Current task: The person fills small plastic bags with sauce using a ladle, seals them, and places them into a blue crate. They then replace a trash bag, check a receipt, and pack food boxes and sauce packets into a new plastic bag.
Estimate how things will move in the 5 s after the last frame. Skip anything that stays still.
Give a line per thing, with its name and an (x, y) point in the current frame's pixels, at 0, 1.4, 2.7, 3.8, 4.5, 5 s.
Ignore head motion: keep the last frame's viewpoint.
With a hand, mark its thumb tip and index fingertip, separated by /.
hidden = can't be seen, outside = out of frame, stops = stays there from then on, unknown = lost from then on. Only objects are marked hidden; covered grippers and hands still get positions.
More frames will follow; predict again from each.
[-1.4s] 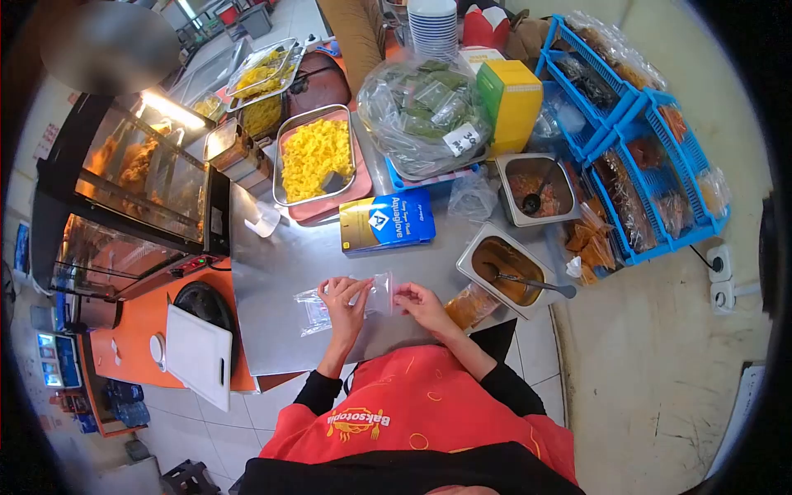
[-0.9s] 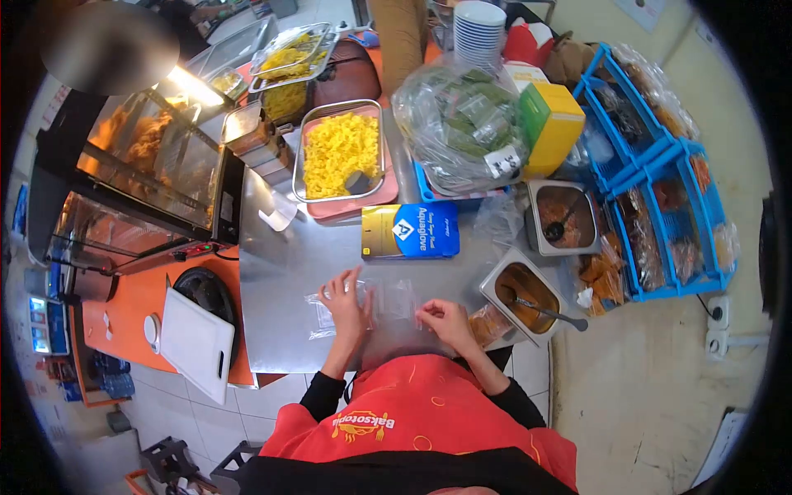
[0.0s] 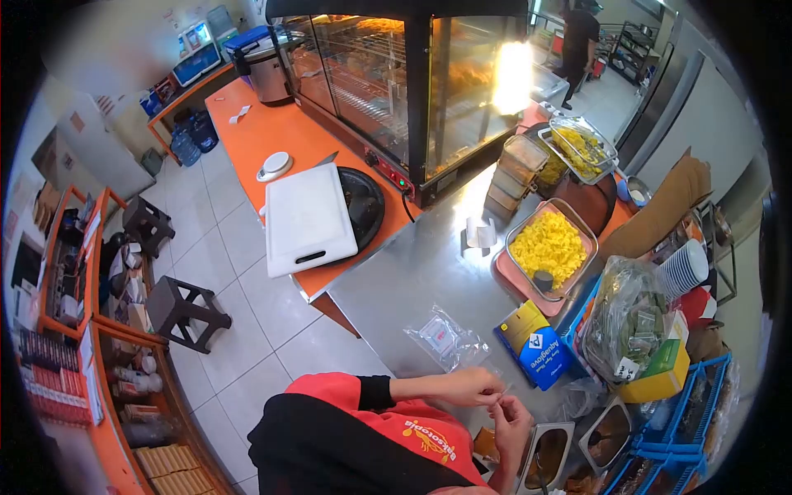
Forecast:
small clear zip bag: (501, 395) (502, 457) (537, 428) (573, 435) (571, 445) (571, 445)
long-handled sauce ladle: (541, 474) (541, 474) (522, 476) (561, 487) (574, 488) (575, 493)
left hand: (498, 400)/(491, 400) (510, 459)/(511, 456) (530, 437)/(543, 434) (563, 448)/(582, 427) (568, 459)/(587, 438) (570, 460)/(582, 437)
right hand: (497, 403)/(495, 405) (473, 459)/(474, 452) outside/(522, 493) outside outside outside

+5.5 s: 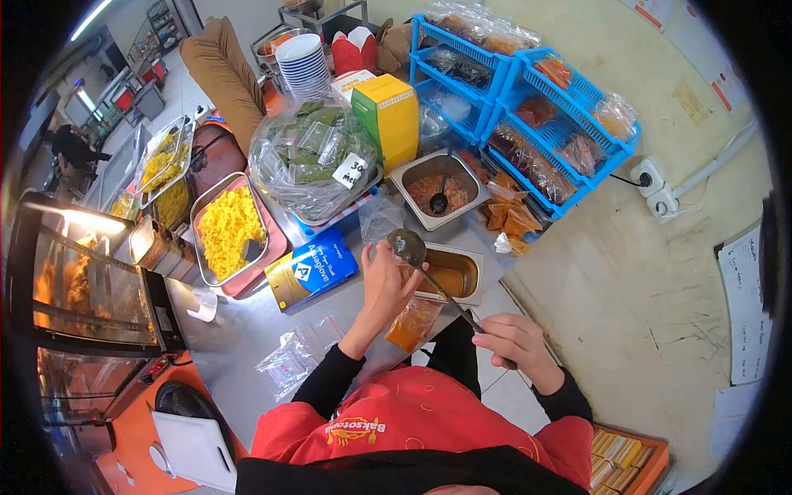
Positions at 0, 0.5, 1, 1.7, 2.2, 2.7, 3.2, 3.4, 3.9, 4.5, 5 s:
small clear zip bag: (403, 265) (399, 259) (390, 290) (360, 357) (399, 339) (430, 349) hidden hidden hidden hidden hidden
long-handled sauce ladle: (445, 295) (475, 257) hidden hidden (462, 277) hidden hidden hidden hidden hidden hidden
left hand: (422, 266)/(399, 247) (416, 265)/(390, 245) (402, 310)/(371, 291) (360, 373)/(361, 366) (389, 330)/(390, 328) (443, 354)/(444, 344) (557, 471)/(565, 465) (572, 470)/(579, 463) outside outside outside
right hand: (483, 363)/(476, 337) (547, 291)/(525, 282) (407, 293)/(405, 283) (371, 368)/(370, 362) (418, 338)/(427, 343) (509, 386)/(509, 384) outside outside outside outside outside

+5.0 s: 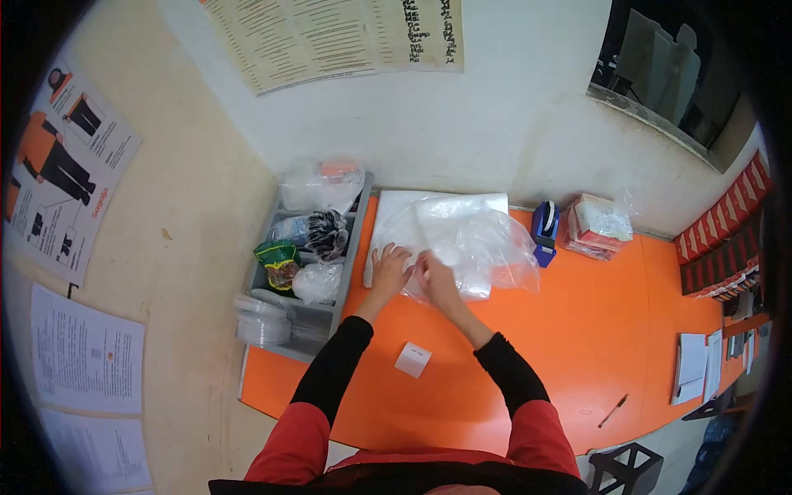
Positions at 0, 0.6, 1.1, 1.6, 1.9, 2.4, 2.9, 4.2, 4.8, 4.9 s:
large clear trash bag: (431, 257) (423, 266) (423, 264) (434, 269) (429, 273) (425, 269) (427, 265) (437, 256) (536, 353) (567, 410)
left hand: (409, 272)/(410, 253) (406, 263)/(405, 260) (417, 256)/(408, 256) (422, 286)/(426, 271) (416, 287)/(422, 267) (414, 280)/(417, 268) (413, 280)/(417, 261) (421, 267)/(420, 262) (413, 266)/(417, 253) (412, 270)/(418, 256)
right hand: (423, 264)/(424, 254) (424, 266)/(428, 262) (429, 263)/(435, 258) (434, 258)/(440, 256) (431, 278)/(435, 273) (432, 265)/(433, 263) (423, 268)/(424, 265) (427, 256)/(434, 260) (618, 398)/(631, 388) (643, 494)/(659, 478)

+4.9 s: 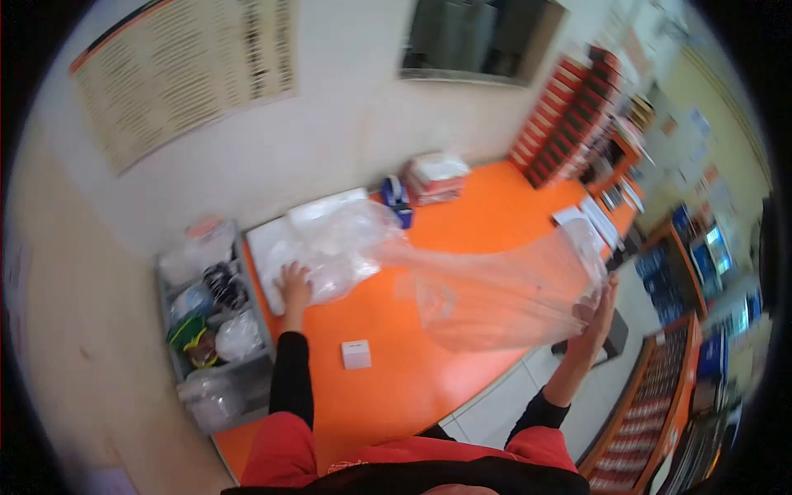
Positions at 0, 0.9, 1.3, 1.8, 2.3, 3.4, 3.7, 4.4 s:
large clear trash bag: (501, 291) (626, 475) (643, 437) (660, 418) (644, 448) (651, 457) (648, 461) (640, 449)
left hand: (307, 284)/(305, 270) (629, 437)/(623, 444) (653, 417)/(648, 422) (667, 410)/(664, 410) (657, 404)/(658, 403) (645, 439)/(646, 435) (654, 449)/(656, 445) (649, 440)/(645, 438)
right hand: (608, 285)/(609, 272) outside (647, 448)/(650, 446) (659, 426)/(655, 427) (631, 484)/(630, 483) (653, 478)/(653, 476) unknown

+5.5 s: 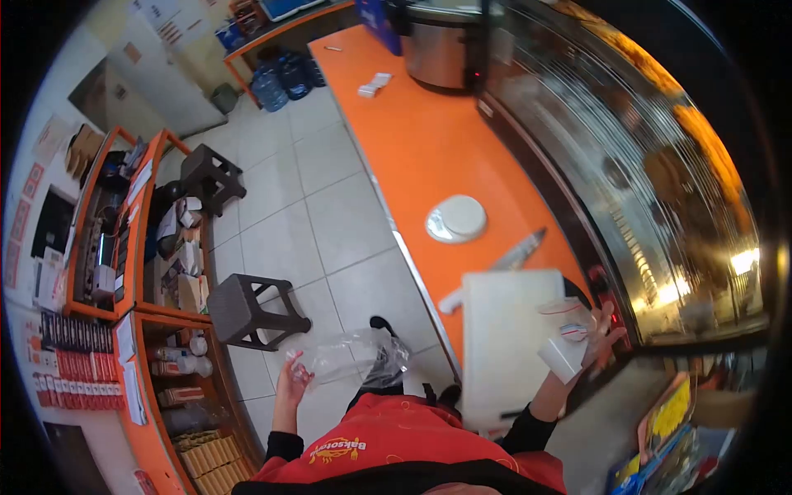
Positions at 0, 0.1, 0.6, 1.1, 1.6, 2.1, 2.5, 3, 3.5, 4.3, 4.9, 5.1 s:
large clear trash bag: (350, 359) (337, 339) (257, 259) (241, 135) (228, 106) (225, 65) (228, 90) (208, 88) (202, 78) (209, 82) (215, 87) (218, 88)
curled white paper slip: (561, 358) (516, 307) (382, 145) (396, 104) (283, 107) hidden hidden hidden hidden hidden hidden hidden
clear printed plastic wrapper: (570, 325) (526, 277) (364, 144) (381, 95) (273, 99) hidden hidden hidden hidden hidden hidden hidden
crumpled white paper strip: (374, 85) (374, 85) (374, 85) (381, 76) (275, 95) hidden hidden hidden hidden hidden hidden hidden
left hand: (291, 359)/(302, 353) (281, 348)/(292, 343) (258, 242)/(261, 242) (229, 126)/(226, 129) (246, 82)/(241, 77) (208, 66)/(210, 68) (216, 108)/(221, 106) (188, 90)/(192, 90) (185, 83)/(188, 82) (205, 86)/(205, 88) (206, 95)/(207, 95) (215, 94)/(216, 94)
right hand: (613, 329)/(606, 322) (558, 260)/(549, 252) (355, 110)/(373, 107) (381, 78)/(390, 78) (270, 90)/(270, 94) (249, 62)/(250, 54) (227, 79)/(231, 81) (230, 80)/(228, 81) (215, 70)/(214, 71) (212, 78)/(213, 81) (221, 80)/(223, 79) (227, 77)/(228, 75)

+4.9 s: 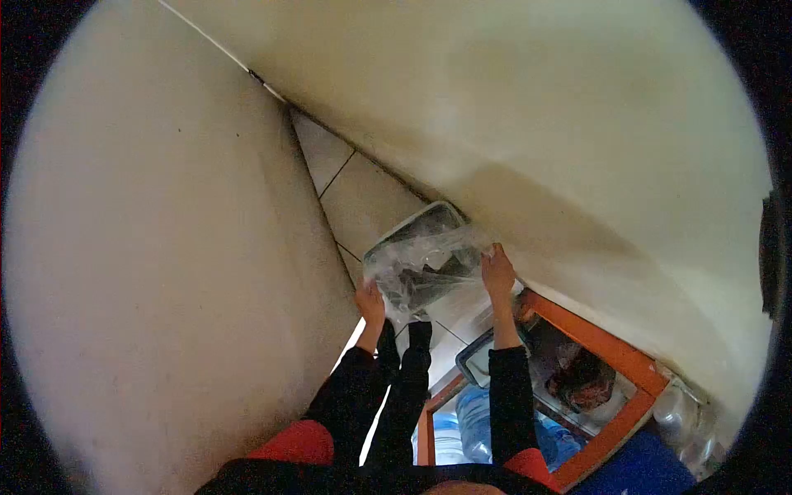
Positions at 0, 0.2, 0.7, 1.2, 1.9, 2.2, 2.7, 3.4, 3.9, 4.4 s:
large clear trash bag: (427, 270) (434, 265) (424, 267) (425, 270) (417, 265) (415, 264) (411, 256) (402, 248) (415, 254) (421, 265)
left hand: (359, 285)/(368, 278) (390, 309)/(396, 305) (366, 286)/(367, 282) (379, 324)/(383, 321) (364, 273)/(363, 265) (387, 300)/(375, 286) (367, 251)/(377, 242) (350, 241)/(359, 230) (360, 255)/(357, 244) (420, 344)/(412, 330)
right hand: (481, 254)/(493, 244) (502, 272)/(514, 266) (481, 267)/(485, 259) (487, 268)/(486, 264) (477, 252)/(485, 248) (447, 287)/(455, 276) (444, 244)/(443, 236) (446, 226)/(445, 214) (488, 262)/(486, 256) (413, 417)/(411, 412)

